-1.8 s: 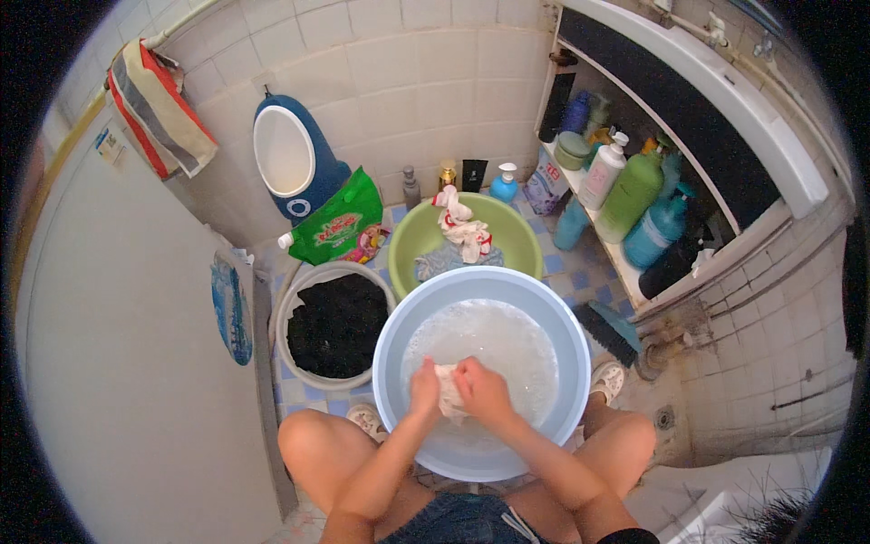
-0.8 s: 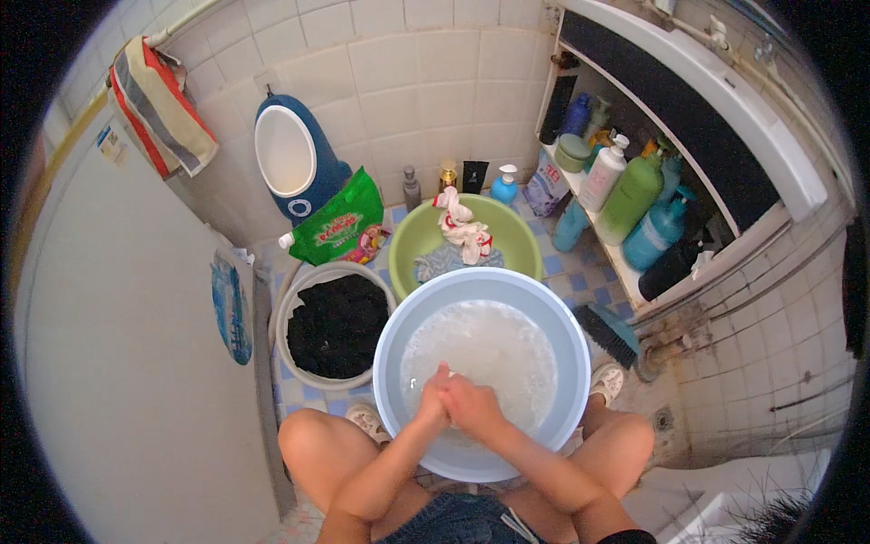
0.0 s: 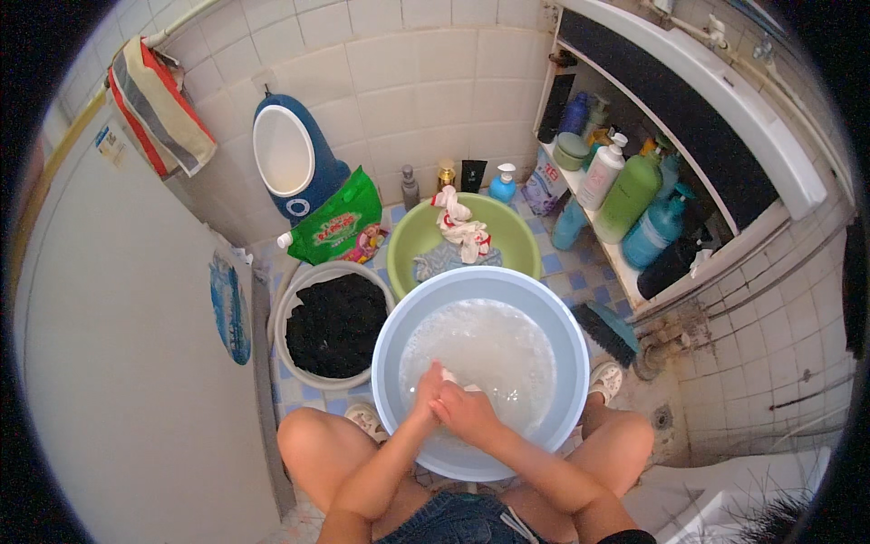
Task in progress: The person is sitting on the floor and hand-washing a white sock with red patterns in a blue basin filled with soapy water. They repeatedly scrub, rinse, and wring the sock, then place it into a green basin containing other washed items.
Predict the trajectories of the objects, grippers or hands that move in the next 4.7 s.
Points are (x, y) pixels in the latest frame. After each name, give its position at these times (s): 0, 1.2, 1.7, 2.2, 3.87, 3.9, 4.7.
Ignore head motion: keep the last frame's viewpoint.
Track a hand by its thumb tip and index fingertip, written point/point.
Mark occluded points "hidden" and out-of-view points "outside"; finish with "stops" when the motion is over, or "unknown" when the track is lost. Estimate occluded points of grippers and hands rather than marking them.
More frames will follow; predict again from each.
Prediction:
white sock: (455, 381) (464, 380) (445, 372) (443, 390) (446, 398) (482, 396) (446, 402)
left hand: (438, 361)/(455, 372) (458, 386)/(455, 368) (441, 354)/(447, 348) (437, 356)/(442, 347) (446, 362)/(452, 351) stops
right hand: (440, 399)/(445, 391) (470, 379)/(469, 366) (454, 382)/(452, 357) (443, 389)/(439, 362) (441, 395)/(435, 367) (449, 387)/(444, 360) (441, 393)/(434, 371)

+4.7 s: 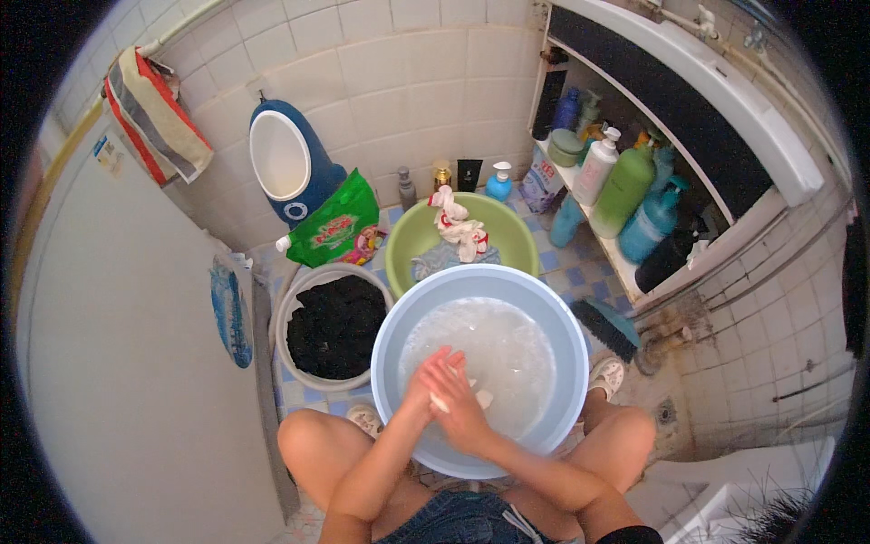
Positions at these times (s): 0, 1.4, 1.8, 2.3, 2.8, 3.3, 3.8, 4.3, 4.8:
white sock: (446, 400) (469, 373) (466, 370) (473, 375) (464, 380) (450, 378) (443, 374) (452, 379) (455, 388)
left hand: (446, 365)/(455, 352) (463, 370)/(465, 356) (459, 366)/(462, 352) (462, 369)/(471, 362) (464, 367)/(470, 358) (450, 363)/(456, 351) (444, 360)/(454, 353) (452, 364)/(459, 353) (453, 366)/(465, 359)
right hand: (440, 391)/(432, 369) (475, 359)/(472, 345) (471, 364)/(469, 344) (478, 362)/(480, 339) (465, 369)/(463, 348) (453, 379)/(450, 356) (444, 390)/(436, 367) (450, 385)/(444, 360) (456, 376)/(453, 353)

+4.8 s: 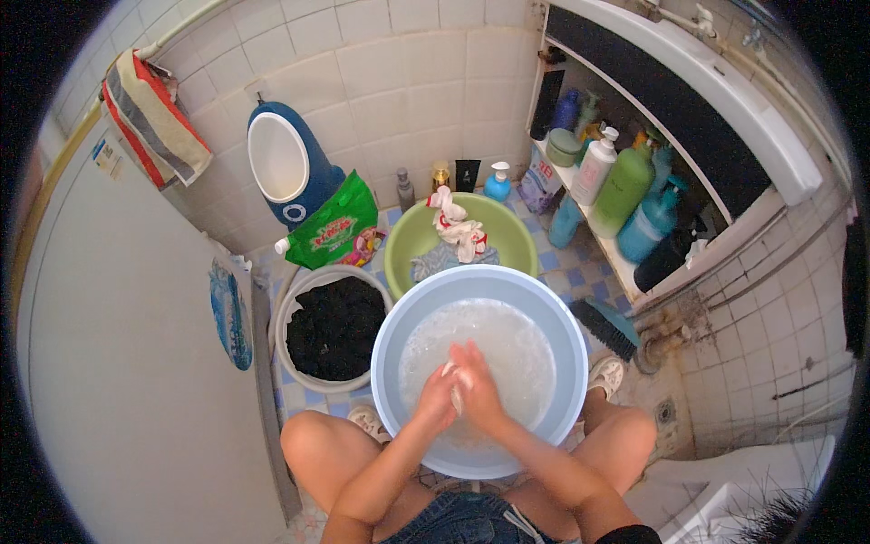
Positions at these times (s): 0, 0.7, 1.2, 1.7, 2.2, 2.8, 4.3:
white sock: (455, 389) (469, 373) (472, 376) (471, 385) (469, 384) (440, 378) (465, 367)
left hand: (453, 367)/(465, 360) (445, 361)/(454, 357) (451, 355)/(469, 361) (448, 361)/(455, 370) (450, 359)/(461, 372) (441, 362)/(447, 363) (448, 360)/(446, 358)
right hand: (456, 377)/(453, 354) (499, 337)/(493, 340) (486, 346)/(484, 343) (471, 364)/(473, 363) (478, 355)/(479, 359) (445, 387)/(445, 372) (483, 347)/(480, 341)

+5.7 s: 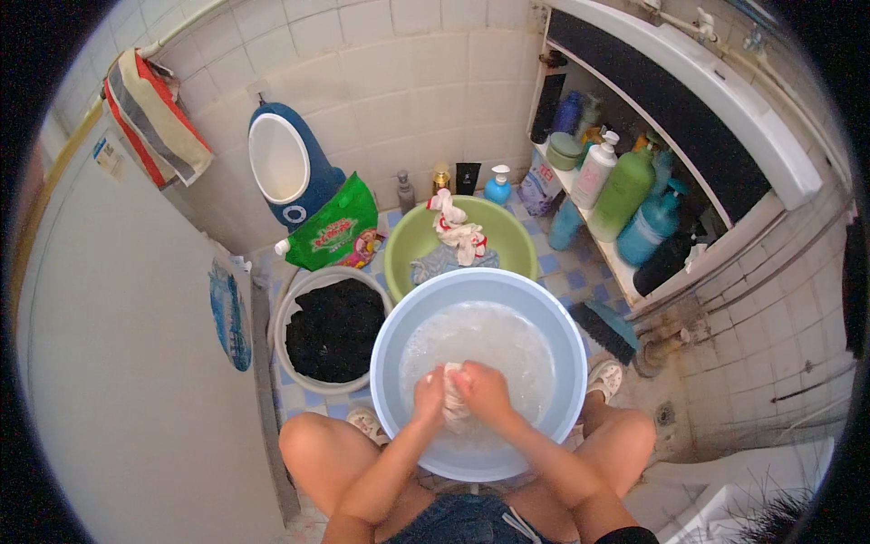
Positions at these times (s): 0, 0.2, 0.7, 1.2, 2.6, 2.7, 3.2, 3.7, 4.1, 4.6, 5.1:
white sock: (454, 394) (453, 391) (461, 399) (461, 396) (470, 372) (467, 367) (466, 379) (476, 363) (449, 387) (454, 406) (462, 398)
left hand: (439, 368)/(453, 374) (447, 370)/(458, 379) (451, 370)/(465, 376) (444, 368)/(458, 375) (455, 375)/(447, 368) (454, 387)/(447, 373) (446, 403)/(446, 383) (467, 387)/(460, 372) (442, 356)/(452, 361) (445, 358)/(458, 370) (448, 361)/(460, 376)
right hand: (449, 381)/(462, 384) (445, 389)/(459, 390) (458, 372)/(469, 378) (459, 373)/(470, 378) (487, 361)/(496, 351) (487, 367)/(495, 347) (484, 385)/(484, 372) (490, 363)/(490, 350) (448, 389)/(452, 374) (457, 375)/(462, 370) (463, 374)/(470, 372)

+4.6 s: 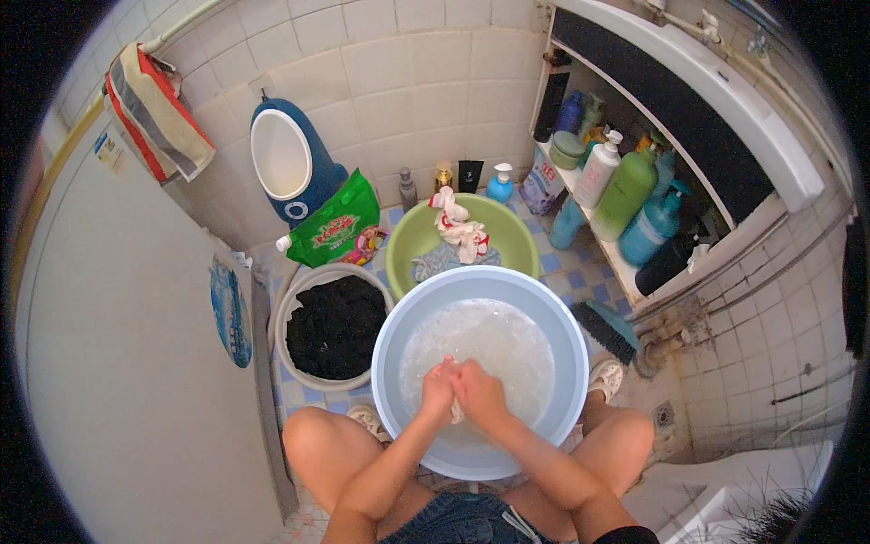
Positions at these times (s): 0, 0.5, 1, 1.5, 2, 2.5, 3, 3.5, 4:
white sock: (455, 404) (463, 395) (456, 365) (461, 389) (443, 387) (439, 380) (465, 369) (458, 395) (462, 392)
left hand: (447, 355)/(460, 368) (450, 359)/(462, 374) (435, 348)/(432, 345) (444, 360)/(449, 361) (430, 356)/(440, 362) (431, 357)/(443, 365) (465, 367)/(459, 364) (450, 364)/(453, 366) (446, 361)/(455, 366)
right hand: (459, 372)/(465, 368) (465, 371)/(472, 370) (472, 376)/(472, 355) (460, 370)/(466, 362) (445, 383)/(452, 376) (442, 390)/(450, 384) (488, 347)/(485, 347) (463, 371)/(465, 364) (467, 371)/(475, 372)

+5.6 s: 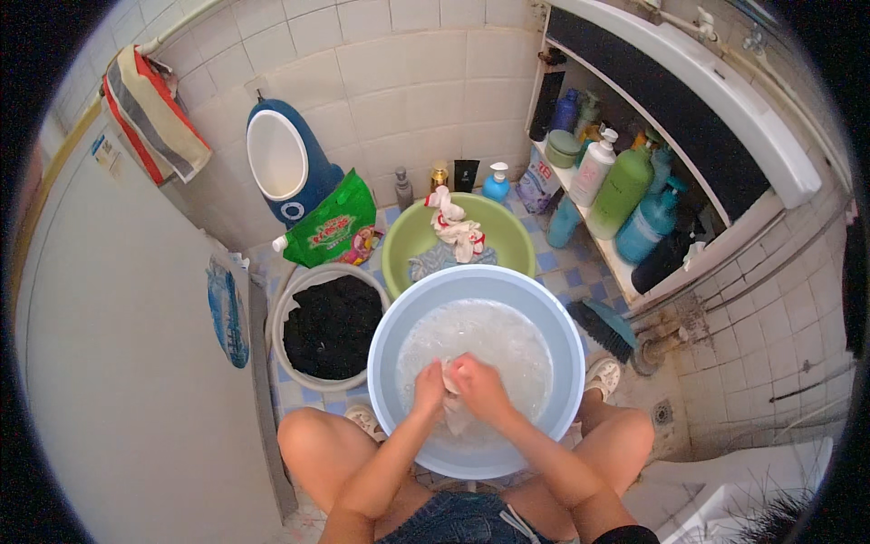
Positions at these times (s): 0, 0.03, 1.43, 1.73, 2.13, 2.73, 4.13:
white sock: (451, 397) (449, 396) (455, 386) (456, 367) (455, 363) (471, 383) (438, 378)
left hand: (437, 358)/(454, 367) (438, 358)/(456, 367) (449, 358)/(461, 373) (443, 352)/(447, 354) (456, 361)/(459, 347) (463, 371)/(475, 372) (443, 364)/(455, 360)
right hand: (453, 374)/(456, 370) (451, 377)/(455, 373) (457, 374)/(462, 372) (467, 358)/(473, 350) (461, 373)/(468, 367) (478, 356)/(474, 337) (444, 387)/(439, 361)

